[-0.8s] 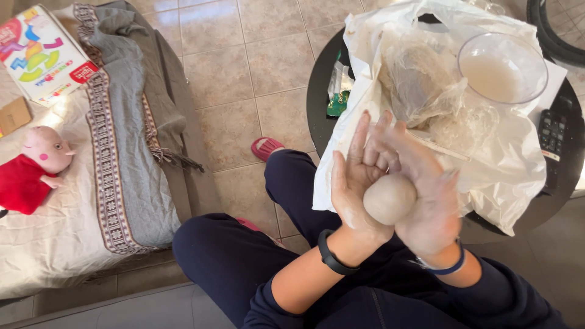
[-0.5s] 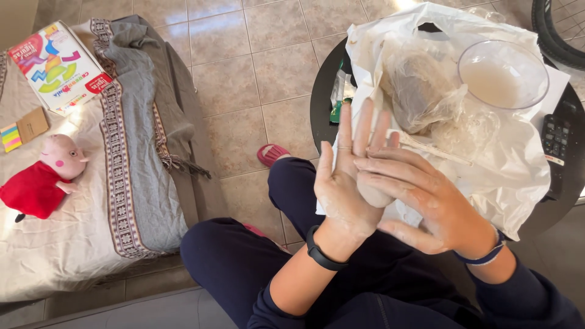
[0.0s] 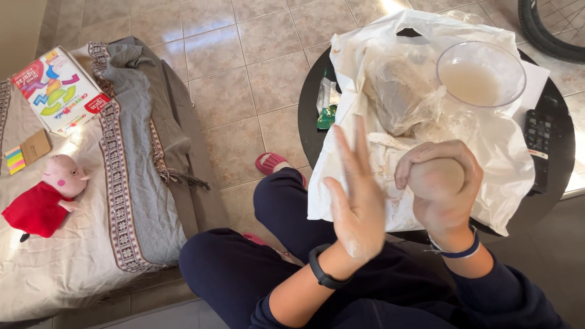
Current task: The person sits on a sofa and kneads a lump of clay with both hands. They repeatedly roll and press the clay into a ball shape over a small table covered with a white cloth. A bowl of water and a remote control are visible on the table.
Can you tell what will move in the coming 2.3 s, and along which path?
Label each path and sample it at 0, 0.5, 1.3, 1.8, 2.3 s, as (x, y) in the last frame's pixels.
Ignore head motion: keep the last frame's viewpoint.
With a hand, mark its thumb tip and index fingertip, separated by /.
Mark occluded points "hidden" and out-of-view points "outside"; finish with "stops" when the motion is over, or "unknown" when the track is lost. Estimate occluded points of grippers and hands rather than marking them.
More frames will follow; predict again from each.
gray clay ball: (436, 179) (409, 208) (424, 191) (406, 206) (392, 219)
left hand: (323, 177)/(346, 121) (381, 200)/(409, 151) (391, 210)/(395, 145) (360, 197)/(346, 136) (335, 155)/(355, 115)
right hand: (418, 170)/(420, 162) (469, 161)/(443, 107) (497, 138)/(439, 93) (465, 158)/(416, 111) (438, 212)/(386, 156)

